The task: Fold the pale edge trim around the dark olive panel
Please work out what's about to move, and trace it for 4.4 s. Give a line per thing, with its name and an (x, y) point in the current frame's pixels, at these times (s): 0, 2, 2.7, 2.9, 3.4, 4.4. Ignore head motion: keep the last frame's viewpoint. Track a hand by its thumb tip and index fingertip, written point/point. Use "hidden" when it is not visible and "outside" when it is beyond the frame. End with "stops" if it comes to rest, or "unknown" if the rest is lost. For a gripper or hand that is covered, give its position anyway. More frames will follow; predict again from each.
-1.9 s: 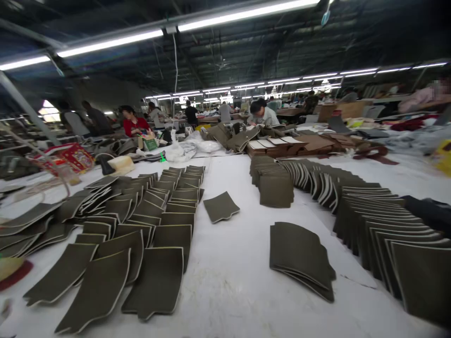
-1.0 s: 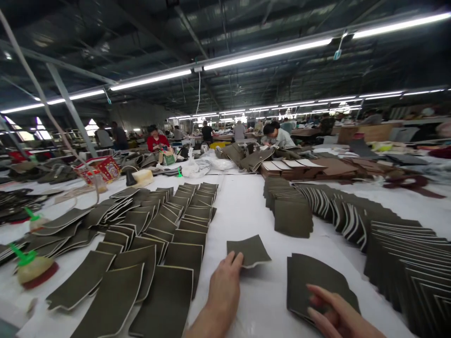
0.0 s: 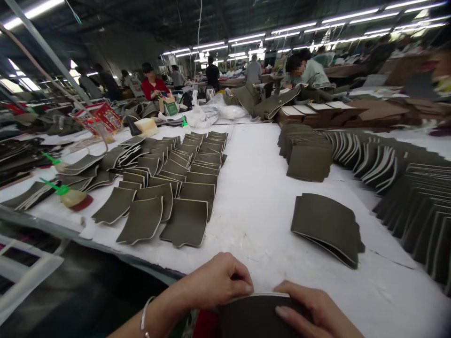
dark olive panel with pale edge trim: (257, 316) outside outside outside outside outside
left hand: (249, 292)/(254, 303) (260, 311)/(261, 319) (239, 330)/outside (238, 327)/outside (248, 331)/outside outside
right hand: (274, 303)/(273, 310) (276, 335)/outside (267, 323)/(266, 336) (269, 319)/(269, 335) (270, 320)/(268, 336) (274, 336)/outside

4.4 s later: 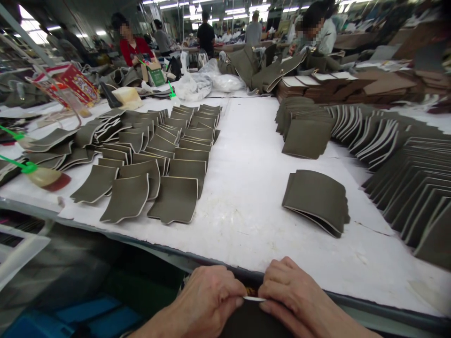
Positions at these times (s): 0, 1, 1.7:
dark olive panel with pale edge trim: (252, 318) (275, 323) (253, 320)
left hand: (239, 300)/(241, 313) (266, 304)/(268, 319) (250, 309)/(256, 311)
right hand: (260, 297)/(260, 312) (281, 308)/(288, 318) (266, 298)/(265, 316)

